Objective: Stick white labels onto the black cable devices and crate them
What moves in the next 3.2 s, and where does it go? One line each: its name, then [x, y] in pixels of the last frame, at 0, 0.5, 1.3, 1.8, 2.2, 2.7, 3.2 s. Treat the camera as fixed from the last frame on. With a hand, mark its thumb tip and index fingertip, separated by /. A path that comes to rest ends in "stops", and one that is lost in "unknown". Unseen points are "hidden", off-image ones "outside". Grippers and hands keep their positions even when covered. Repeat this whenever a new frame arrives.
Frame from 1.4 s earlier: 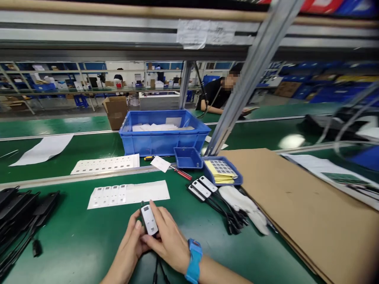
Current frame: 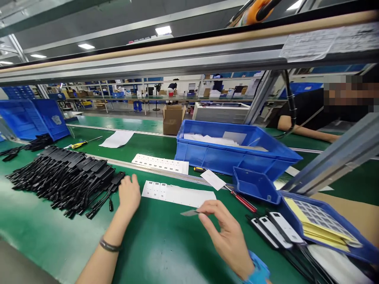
black cable device: [118, 179] [148, 185] [202, 237] [204, 239] [206, 240] [200, 233] [196, 231]
white label sticker: [189, 213] [211, 224] [209, 235] [210, 237] [211, 237] [203, 231] [199, 230]
left hand: [136, 186]/[135, 179] [155, 188]/[150, 186] [212, 255]/[206, 226] [213, 250]/[205, 225] [214, 251]/[210, 229] [199, 229]/[205, 223] [199, 226]/[198, 218]
right hand: [202, 215]/[199, 215] [221, 224]/[219, 225] [211, 225]/[207, 226] [211, 226]/[208, 222] [213, 227]/[210, 225] [196, 242]/[199, 214] [200, 234]/[199, 211]

